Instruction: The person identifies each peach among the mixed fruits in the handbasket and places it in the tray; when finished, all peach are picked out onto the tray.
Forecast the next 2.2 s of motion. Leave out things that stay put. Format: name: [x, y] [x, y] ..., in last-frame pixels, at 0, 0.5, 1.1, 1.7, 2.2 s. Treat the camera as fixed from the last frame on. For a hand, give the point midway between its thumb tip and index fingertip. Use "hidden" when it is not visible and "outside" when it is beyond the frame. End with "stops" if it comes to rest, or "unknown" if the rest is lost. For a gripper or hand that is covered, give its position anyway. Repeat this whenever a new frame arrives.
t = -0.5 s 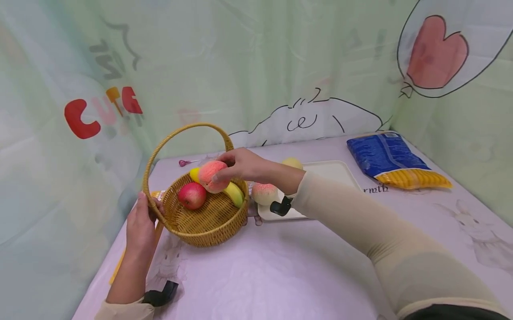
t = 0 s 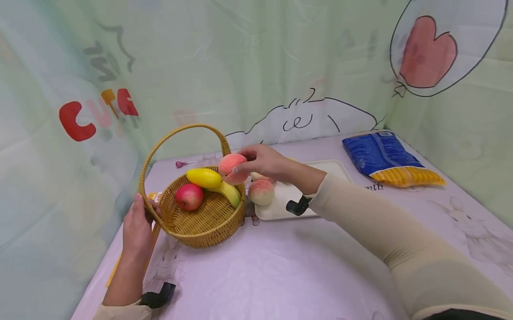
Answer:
pink-red peach: [232, 168] [259, 165] [284, 174] [289, 187] [287, 188]
right hand: [245, 167] [271, 163] [297, 172] [302, 184] [303, 182]

